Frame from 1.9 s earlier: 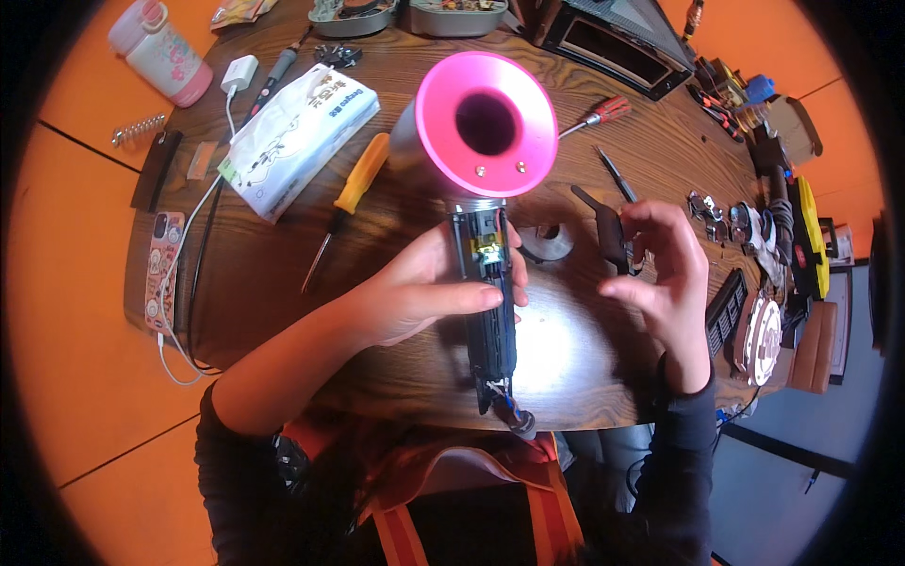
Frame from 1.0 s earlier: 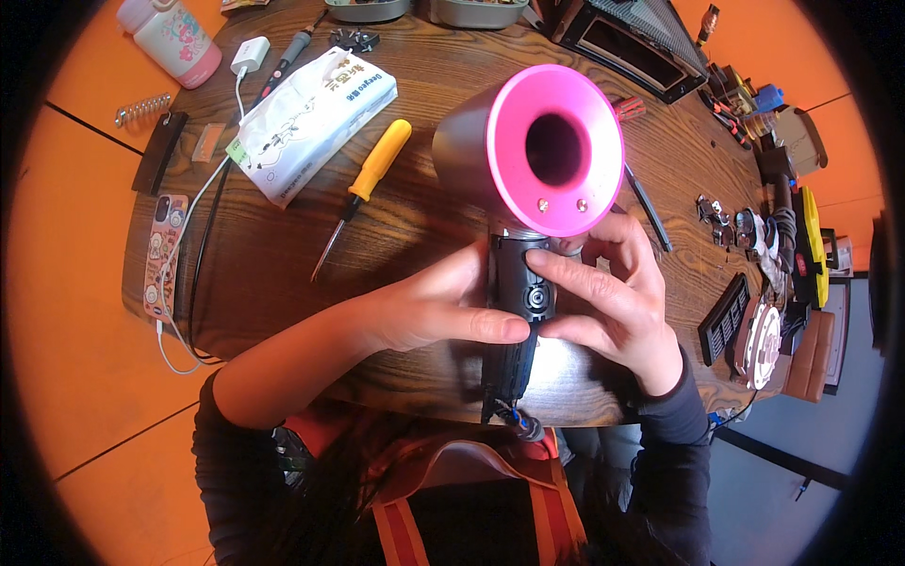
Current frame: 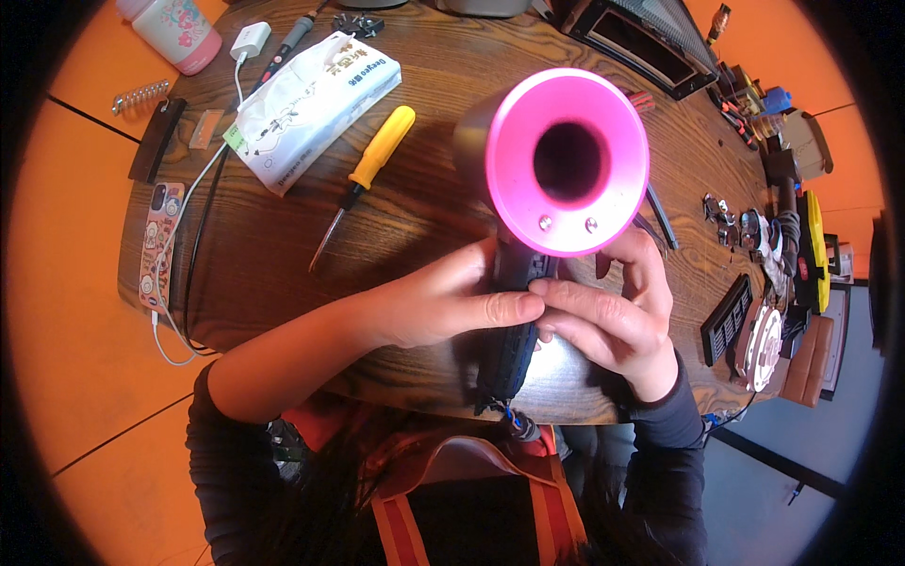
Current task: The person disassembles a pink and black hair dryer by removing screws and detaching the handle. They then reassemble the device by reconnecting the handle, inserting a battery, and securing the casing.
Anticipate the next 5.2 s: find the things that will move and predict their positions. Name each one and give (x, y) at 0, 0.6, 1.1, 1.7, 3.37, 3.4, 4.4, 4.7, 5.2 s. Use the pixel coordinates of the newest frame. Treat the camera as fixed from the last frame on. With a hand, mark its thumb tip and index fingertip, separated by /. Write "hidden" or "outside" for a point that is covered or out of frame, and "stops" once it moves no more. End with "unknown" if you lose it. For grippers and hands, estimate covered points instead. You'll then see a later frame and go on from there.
pink and black hair dryer: (534, 238) (534, 233) (510, 203) (500, 194) (476, 204) (478, 204) (517, 206) (520, 207) (525, 215)
black plastic handle cover: (526, 283) (525, 271) (513, 248) (506, 236) (482, 244) (484, 244) (515, 243) (518, 248) (525, 255)
small black switch button: hidden hidden hidden hidden (762, 163) (762, 163) hidden hidden (554, 263)
left hand: (540, 309)/(560, 260) (529, 291)/(552, 275) (495, 238)/(540, 248) (476, 212)/(535, 241) (461, 230)/(496, 247) (462, 230)/(496, 247) (509, 234)/(541, 253) (533, 280)/(544, 263) (544, 291)/(552, 261)
right hand: (546, 317)/(548, 283) (546, 265)/(517, 215) (493, 480)/(471, 491) (511, 564)/outside (612, 330)/(612, 308) (622, 314)/(621, 291) (715, 155)/(716, 160) (715, 159)/(710, 153) (577, 291)/(586, 268)

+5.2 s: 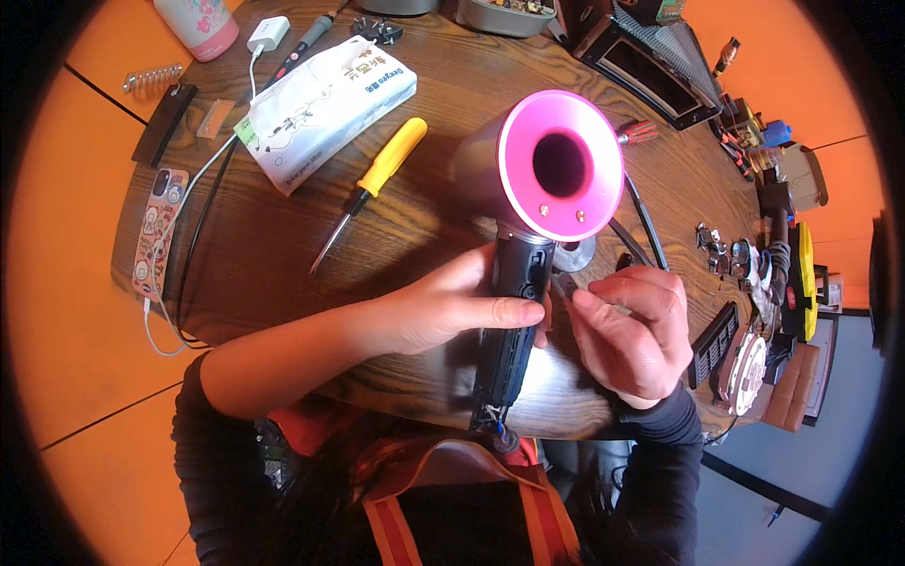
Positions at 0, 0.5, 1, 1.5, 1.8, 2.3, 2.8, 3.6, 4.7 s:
pink and black hair dryer: (527, 235) (533, 250) (526, 219) (492, 213) (496, 212) (507, 228) (497, 210) (509, 214) (521, 214)
black plastic handle cover: (525, 273) (526, 290) (518, 256) (493, 250) (500, 251) (504, 266) (497, 248) (506, 249) (518, 246)
small black switch button: (566, 286) (550, 258) (530, 239) hidden hidden hidden hidden hidden (510, 251)
power cord with gray ribbed sleeve: (505, 441) (504, 436) (493, 435) (494, 428) (502, 426) (499, 434) (494, 430) (495, 431) (481, 428)
left hand: (542, 309)/(550, 280) (538, 336)/(553, 284) (535, 285)/(545, 290) (499, 238)/(530, 271) (490, 225)/(546, 247) (510, 239)/(532, 231) (487, 209)/(528, 231) (511, 251)/(529, 240) (527, 250)/(524, 244)
right hand: (572, 310)/(584, 290) (559, 327)/(571, 311) (553, 299)/(570, 297) (569, 297)/(551, 302) (508, 324)/(498, 291) (486, 342)/(474, 285) (544, 299)/(542, 310) (597, 246)/(591, 229) (555, 275)/(551, 256)

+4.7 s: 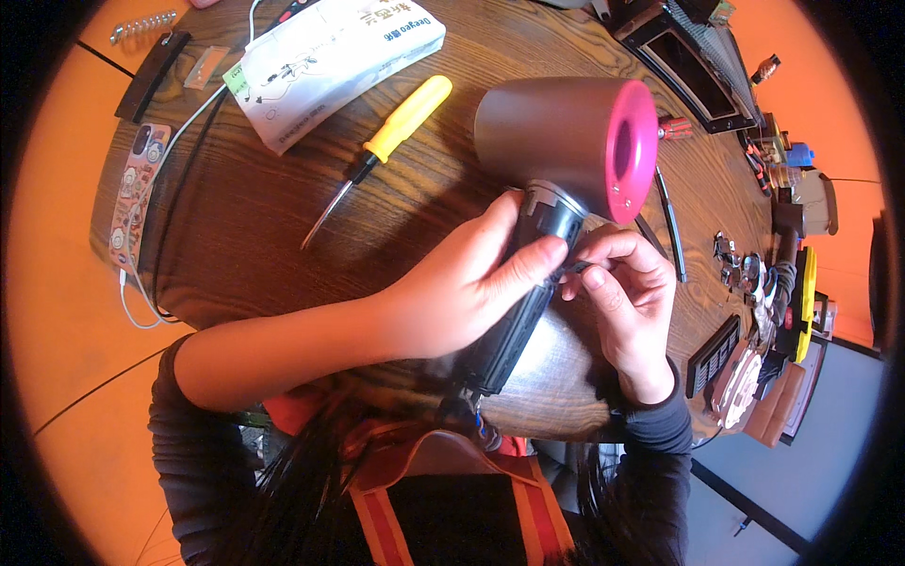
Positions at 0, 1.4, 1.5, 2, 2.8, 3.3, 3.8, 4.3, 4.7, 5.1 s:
pink and black hair dryer: (554, 201) (557, 220) (558, 220) (556, 219) (551, 215) (550, 226) stops
black plastic handle cover: (547, 238) (549, 262) (549, 263) (548, 261) (543, 257) (540, 265) (539, 266) stops
small black switch button: (577, 266) (581, 287) (578, 288) (589, 266) (595, 257) (570, 269) (564, 262) (563, 253) (555, 254) (556, 255)
left hand: (560, 245)/(552, 235) (545, 244)/(557, 237) (547, 244)/(560, 234) (541, 233)/(557, 237) (541, 231)/(557, 229) (548, 255)/(550, 233) (550, 255)/(547, 231) (535, 249)/(542, 215) stops
right hand: (585, 275)/(583, 253) (583, 331)/(592, 298) (584, 330)/(591, 296) (600, 278)/(602, 264) (600, 284)/(601, 261) (581, 285)/(584, 258) (572, 314)/(575, 269) (562, 276)/(580, 242) (555, 279)/(568, 255) (550, 283)/(575, 245)

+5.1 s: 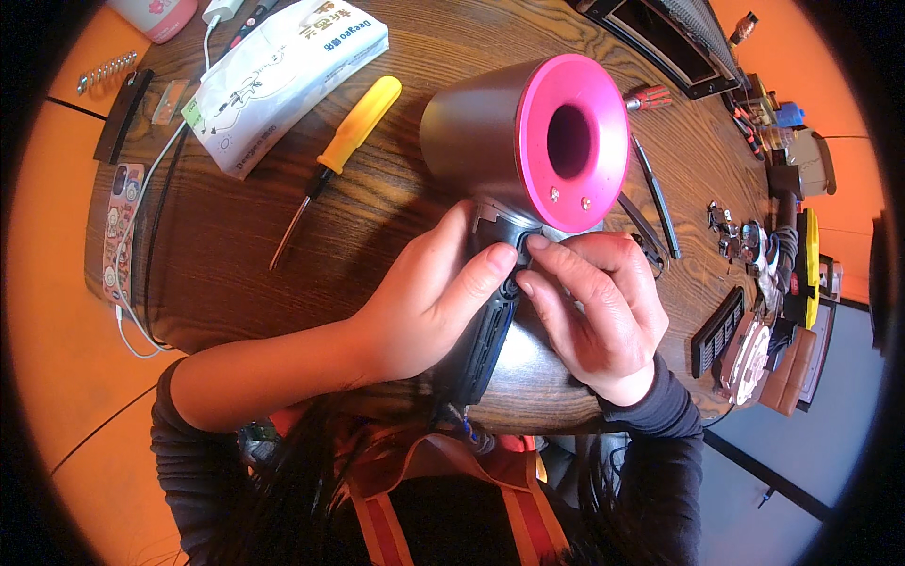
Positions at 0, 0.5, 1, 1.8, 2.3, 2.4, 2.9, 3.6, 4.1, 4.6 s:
left hand: (501, 247)/(509, 204) (502, 244)/(512, 199) (514, 253)/(513, 223) (517, 254)/(513, 225) (515, 256)/(511, 230) (507, 256)/(508, 233) (505, 256)/(504, 230) (501, 254)/(503, 225) (494, 255)/(498, 219) (499, 250)/(502, 213)
right hand: (523, 277)/(541, 236) (532, 265)/(545, 230) (540, 275)/(546, 238) (536, 274)/(547, 232) (544, 281)/(542, 256) (538, 284)/(544, 250) (542, 290)/(556, 255) (519, 295)/(532, 261) (521, 288)/(530, 253) (522, 281)/(532, 243)

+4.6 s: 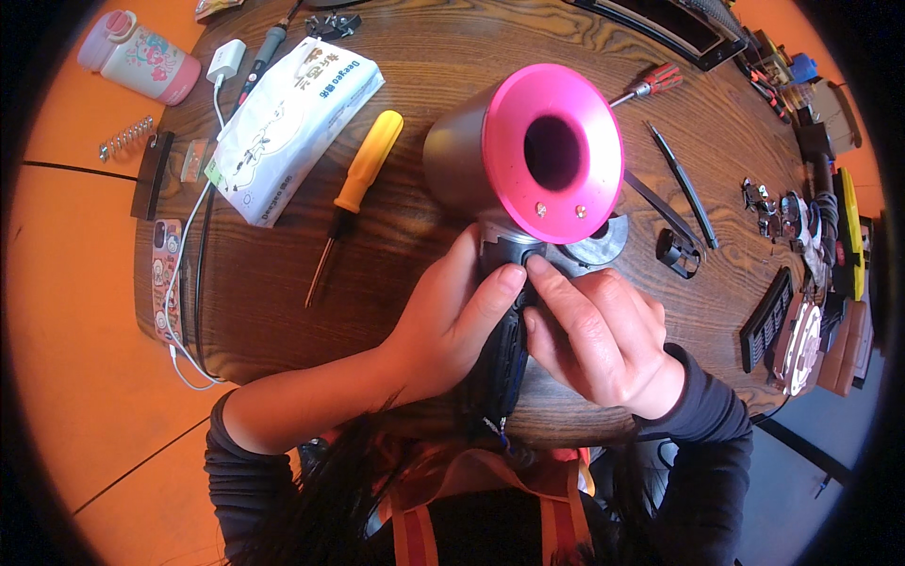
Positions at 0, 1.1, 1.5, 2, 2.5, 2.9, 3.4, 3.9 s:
pink and black hair dryer: (515, 235) (515, 235) (517, 236) (517, 234) (516, 234) (515, 232) (512, 227) (504, 211)
black plastic handle cover: (511, 270) (512, 272) (513, 274) (513, 273) (513, 272) (514, 270) (512, 265) (503, 243)
small black switch button: (530, 260) (531, 259) (532, 259) (533, 258) (528, 258) (526, 258) (520, 251) (508, 228)
left hand: (516, 269)/(519, 230) (512, 257)/(518, 225) (510, 257)/(517, 226) (509, 256)/(522, 228) (505, 257)/(522, 221) (500, 251)/(525, 217) (468, 223)/(527, 223) (533, 283)/(532, 221)
right hand: (544, 297)/(544, 260) (544, 294)/(545, 252) (536, 294)/(550, 248) (557, 277)/(549, 244) (552, 295)/(543, 268) (548, 305)/(542, 264) (547, 310)/(540, 267) (605, 274)/(621, 203)

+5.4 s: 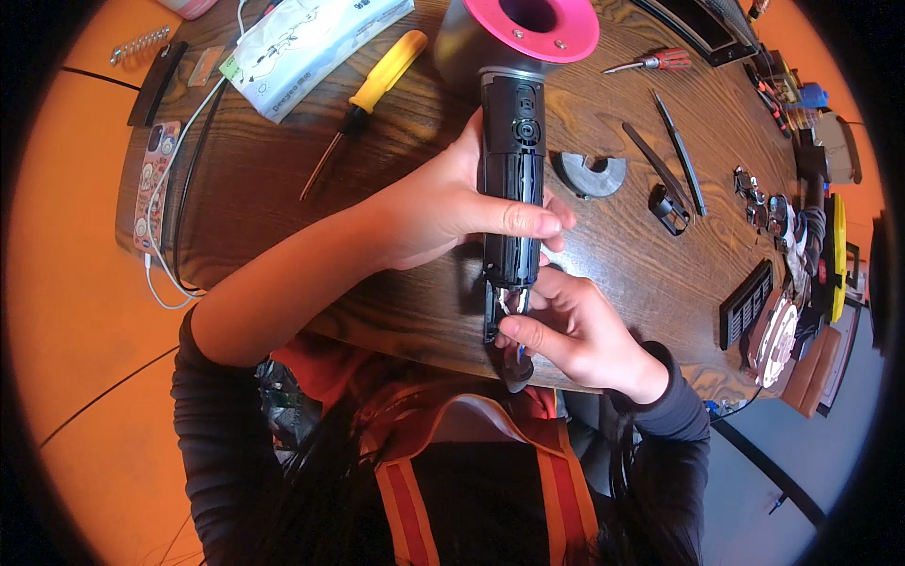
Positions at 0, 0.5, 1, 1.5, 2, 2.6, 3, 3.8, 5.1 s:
pink and black hair dryer: (513, 103) (492, 86) (473, 73) (458, 69) (425, 61) (405, 62) (418, 58) (296, 289) (284, 248)
black plastic handle cover: (515, 113) (495, 86) (473, 69) (454, 60) (401, 18) (379, 18) (395, 12) hidden hidden
small black switch button: (526, 100) (500, 71) (475, 52) (454, 45) hidden hidden hidden hidden hidden
power cord with gray ribbed sleeve: (518, 366) (517, 367) (524, 359) (520, 352) (526, 332) (536, 306) (535, 291) (540, 411) (522, 374)
left hand: (555, 224)/(534, 127) (539, 196)/(516, 101) (532, 172)/(510, 74) (527, 161)/(490, 52) (488, 100)/(466, 53) (466, 57)/(455, 50) (481, 62)/(436, 31) (391, 320)/(317, 234) (471, 357)/(458, 285)
right hand: (504, 327)/(500, 310) (508, 368)/(528, 325) (526, 346)/(520, 336) (513, 353)/(523, 312) (525, 337)/(516, 297) (487, 303)/(569, 253) (524, 297)/(545, 271) (562, 380)/(518, 418) (538, 332)/(496, 386)

